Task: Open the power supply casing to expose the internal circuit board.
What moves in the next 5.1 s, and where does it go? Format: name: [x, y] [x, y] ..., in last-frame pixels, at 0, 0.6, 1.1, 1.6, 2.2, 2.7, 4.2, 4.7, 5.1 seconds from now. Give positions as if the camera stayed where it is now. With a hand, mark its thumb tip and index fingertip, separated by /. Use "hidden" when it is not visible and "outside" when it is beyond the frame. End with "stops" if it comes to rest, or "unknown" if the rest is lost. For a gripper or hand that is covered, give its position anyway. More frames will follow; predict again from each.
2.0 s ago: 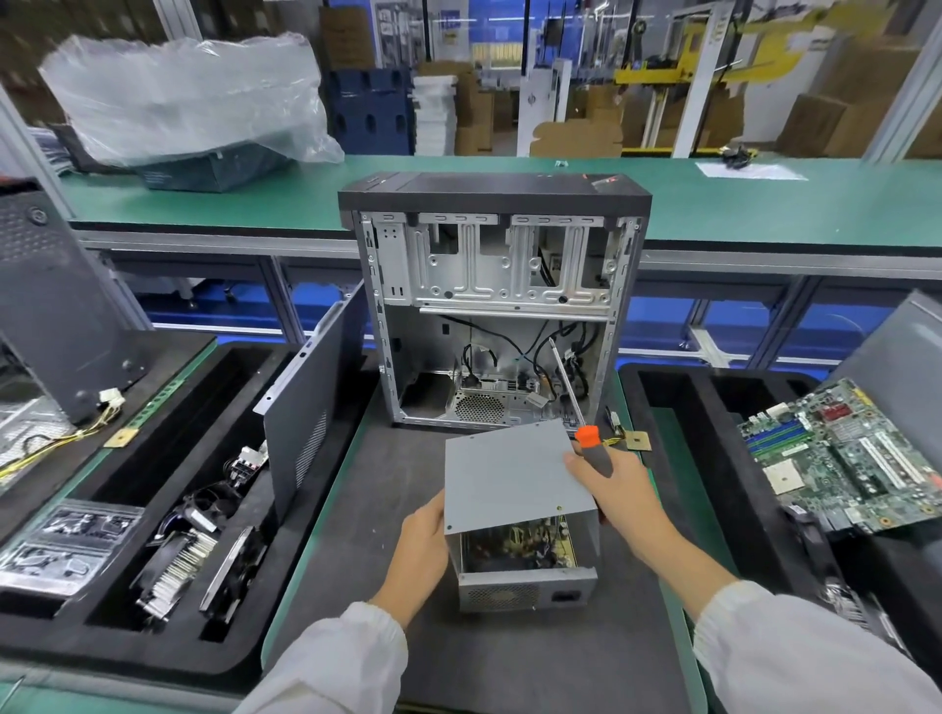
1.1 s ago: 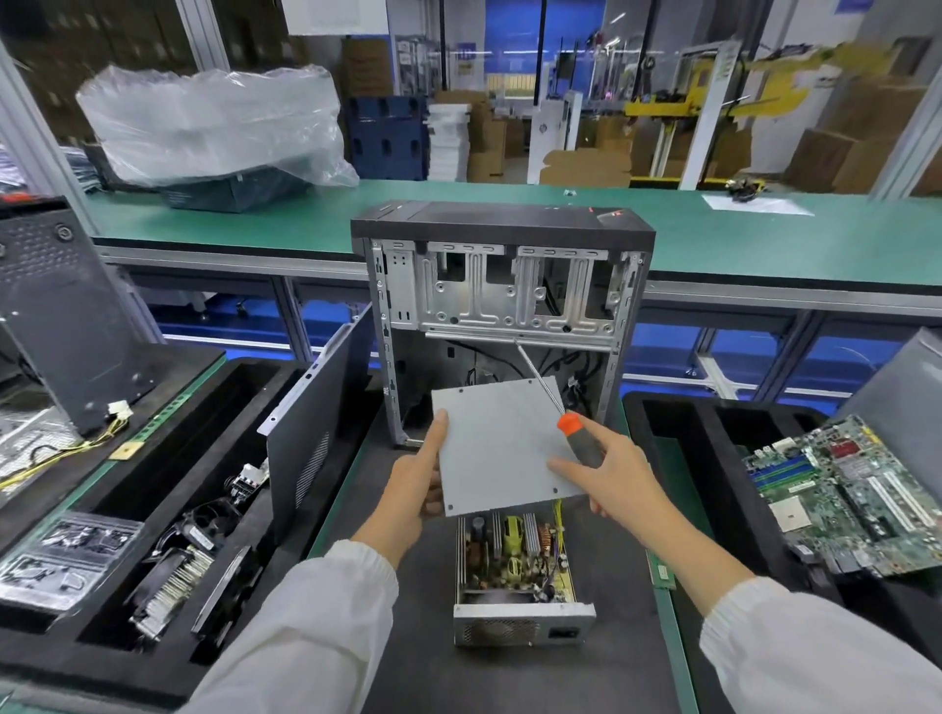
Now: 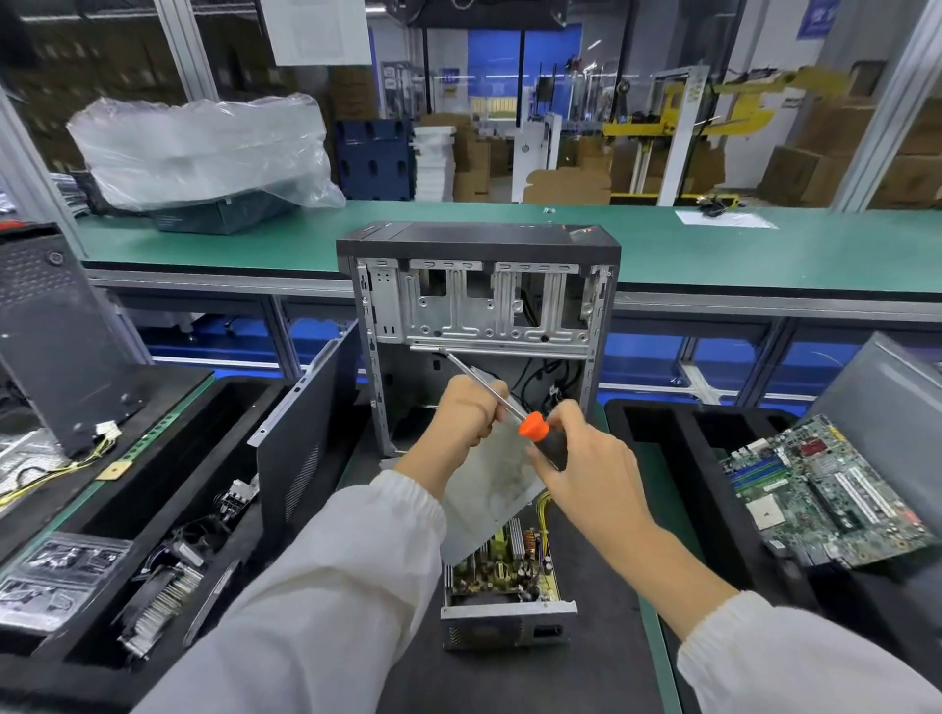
orange and black screwdriver: [533, 425] [608, 432] [597, 412] [460, 424] [444, 457] [439, 500] [459, 509] [542, 524] [549, 539]
gray metal power supply cover: [486, 486] [541, 472] [518, 457] [399, 471] [388, 505] stops
power supply unit with fan and circuit board: [505, 586] [505, 586] [501, 575] [510, 591] [510, 591] [510, 591] [510, 591] [531, 589] [540, 600]
left hand: [493, 401]/[493, 413] [464, 388]/[482, 402] [466, 509]/[466, 524] [426, 555]/[447, 558] [346, 600]/[379, 584] [357, 607]/[385, 559] [431, 576]/[436, 545] [507, 625]/[509, 587] [528, 654]/[524, 601]
right hand: [524, 450]/[549, 435] [612, 464]/[624, 474] [598, 448]/[607, 462] [463, 454]/[465, 461] [438, 475]/[445, 478] [435, 518]/[440, 516] [457, 528]/[462, 530] [535, 545]/[540, 542] [538, 564]/[547, 562]

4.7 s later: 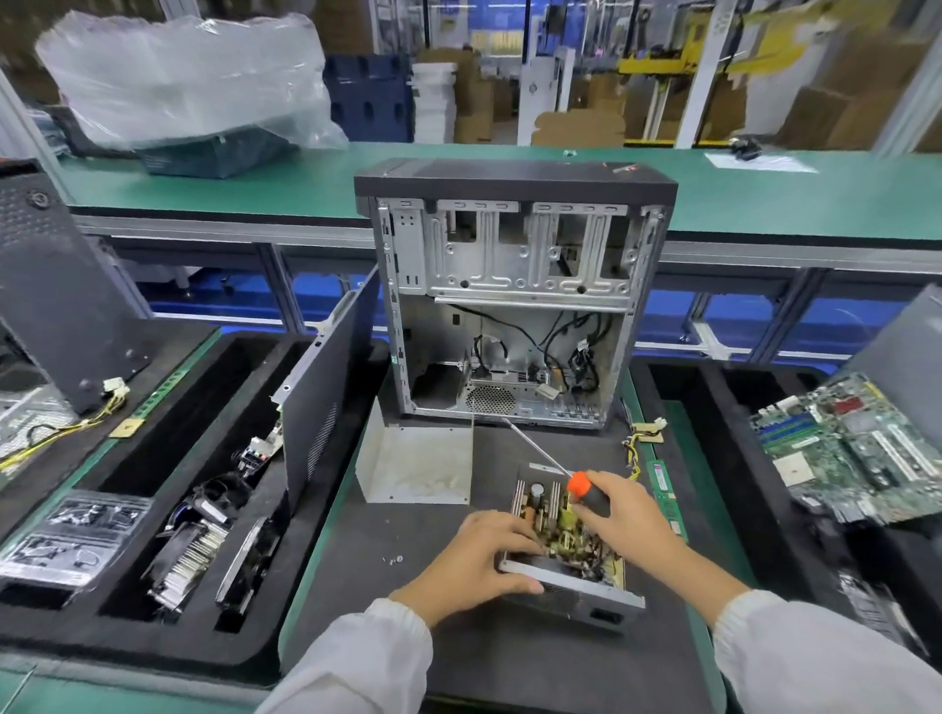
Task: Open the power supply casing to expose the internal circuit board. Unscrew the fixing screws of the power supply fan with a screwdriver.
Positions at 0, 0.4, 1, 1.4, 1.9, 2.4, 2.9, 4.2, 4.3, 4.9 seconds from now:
orange and black screwdriver: [578, 483] [587, 498] [643, 461] [625, 444] [614, 428] [623, 426] [615, 399] [643, 422] [645, 421] [640, 434]
power supply unit with fan and circuit board: [571, 548] [581, 558] [595, 544] [595, 531] [586, 512] [576, 505] [575, 504] [584, 515] stops
left hand: [547, 582]/[545, 545] [570, 611]/[562, 558] [556, 519]/[562, 505] [540, 478]/[554, 497] [531, 445]/[547, 477] [521, 446]/[534, 459] [531, 443]/[536, 464] [580, 479]/[578, 475] [581, 480]/[579, 476] [590, 484]/[580, 490]
right hand: [571, 503]/[576, 500] [576, 522]/[585, 520] [621, 492]/[635, 494] [606, 473]/[621, 470] [597, 456]/[612, 453] [609, 452]/[620, 453] [614, 414]/[626, 423] [631, 409]/[651, 382] [631, 409]/[652, 379] [615, 415]/[662, 380]

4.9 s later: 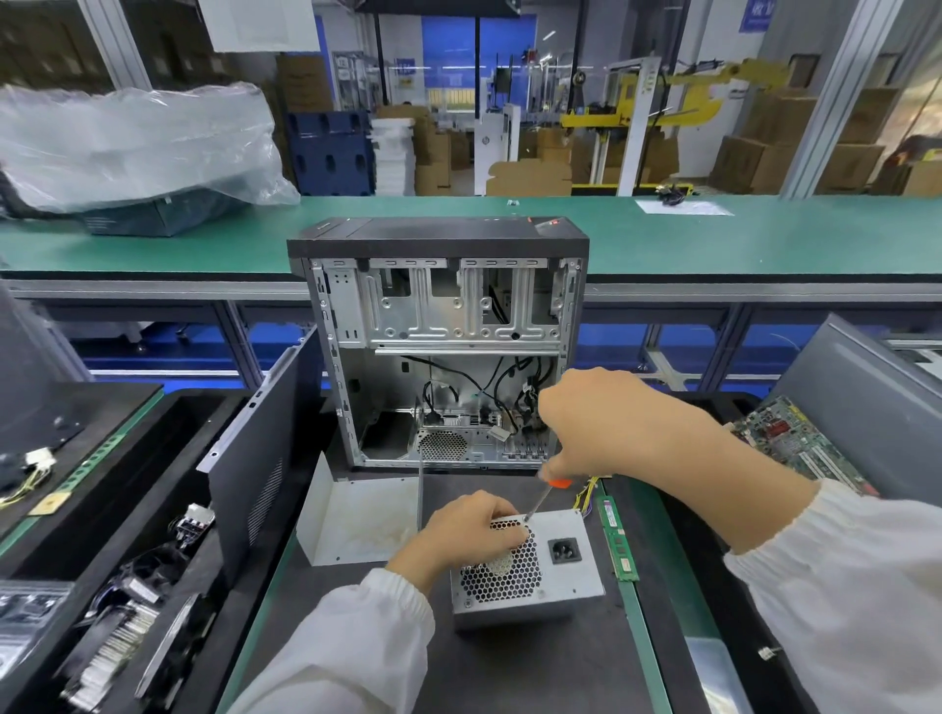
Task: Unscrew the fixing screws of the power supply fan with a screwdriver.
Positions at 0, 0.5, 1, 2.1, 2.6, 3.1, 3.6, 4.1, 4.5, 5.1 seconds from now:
orange and black screwdriver: [558, 481] [545, 480] [564, 483] [557, 478] [555, 471] [537, 489] [562, 479] [549, 492] [555, 483] [563, 471]
left hand: [529, 530]/[522, 536] [540, 529]/[522, 515] [543, 538]/[523, 523] stops
right hand: [536, 462]/[572, 428] [534, 450]/[545, 441] [550, 452]/[589, 450] [549, 455]/[588, 456] [517, 439]/[576, 435] [531, 445]/[539, 455] [559, 463]/[599, 466] [513, 485]/[557, 448] [555, 465]/[586, 450] [556, 440]/[586, 447]

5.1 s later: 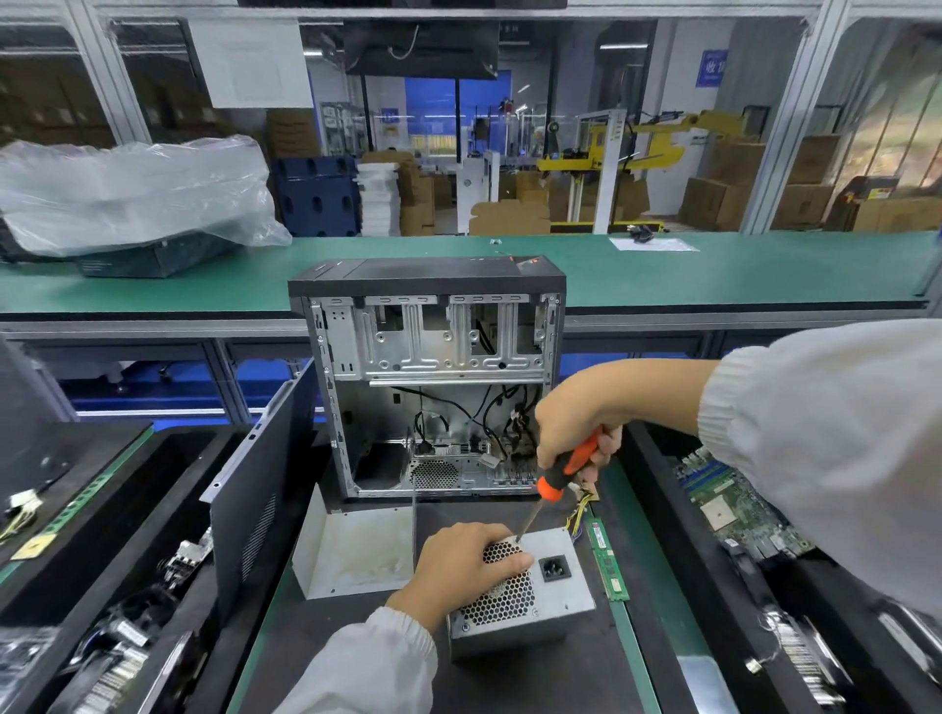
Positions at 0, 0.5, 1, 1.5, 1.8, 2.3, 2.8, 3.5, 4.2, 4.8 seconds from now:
orange and black screwdriver: [551, 487] [526, 508] [542, 503] [548, 498] [534, 509] [544, 497] [534, 513] [518, 539] [522, 537] [547, 502]
right hand: [543, 459]/[571, 464] [528, 472]/[523, 472] [537, 474]/[555, 466] [538, 486]/[575, 478] [534, 475]/[552, 480] [537, 481]/[566, 475] [526, 499]/[534, 507] [542, 489]/[556, 496] [527, 493]/[541, 500] [551, 494]/[579, 489]

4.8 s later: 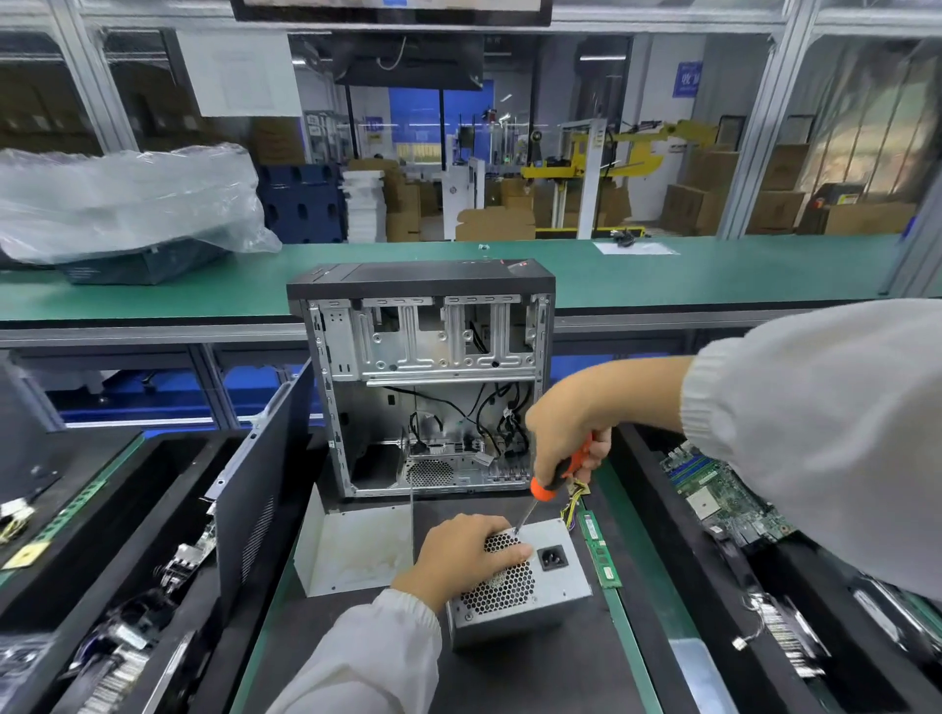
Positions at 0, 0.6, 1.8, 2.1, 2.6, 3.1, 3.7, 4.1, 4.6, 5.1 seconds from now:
left hand: [532, 545]/[509, 538] [531, 546]/[508, 541] [529, 541]/[496, 537] [528, 541]/[510, 528] [534, 543]/[516, 543] [534, 547]/[510, 548] [534, 546]/[514, 536] [535, 546]/[516, 539] [531, 539]/[523, 540] [525, 534]/[527, 522]
right hand: [547, 480]/[572, 473] [520, 496]/[570, 461] [540, 472]/[552, 471] [512, 482]/[513, 488] [537, 455]/[562, 448] [535, 480]/[547, 427] [523, 473]/[535, 481] [517, 453]/[565, 451] [502, 481]/[492, 475] [540, 450]/[557, 445]

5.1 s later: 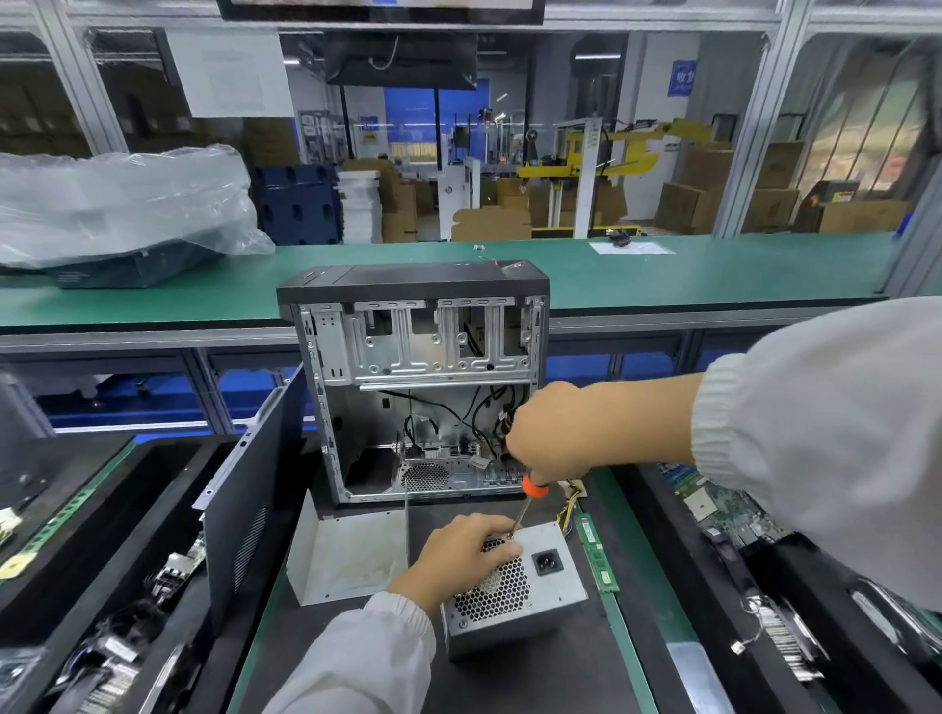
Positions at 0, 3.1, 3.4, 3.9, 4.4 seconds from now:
orange and black screwdriver: [534, 487] [524, 511] [528, 499] [526, 471] [523, 445]
left hand: [521, 541]/[523, 528] [517, 523]/[511, 521] [515, 522]/[502, 517] [477, 512]/[500, 494] [482, 481]/[476, 489]
right hand: [535, 456]/[552, 451] [536, 470]/[525, 455] [545, 459]/[527, 442] [560, 450]/[550, 438] [526, 440]/[551, 433]

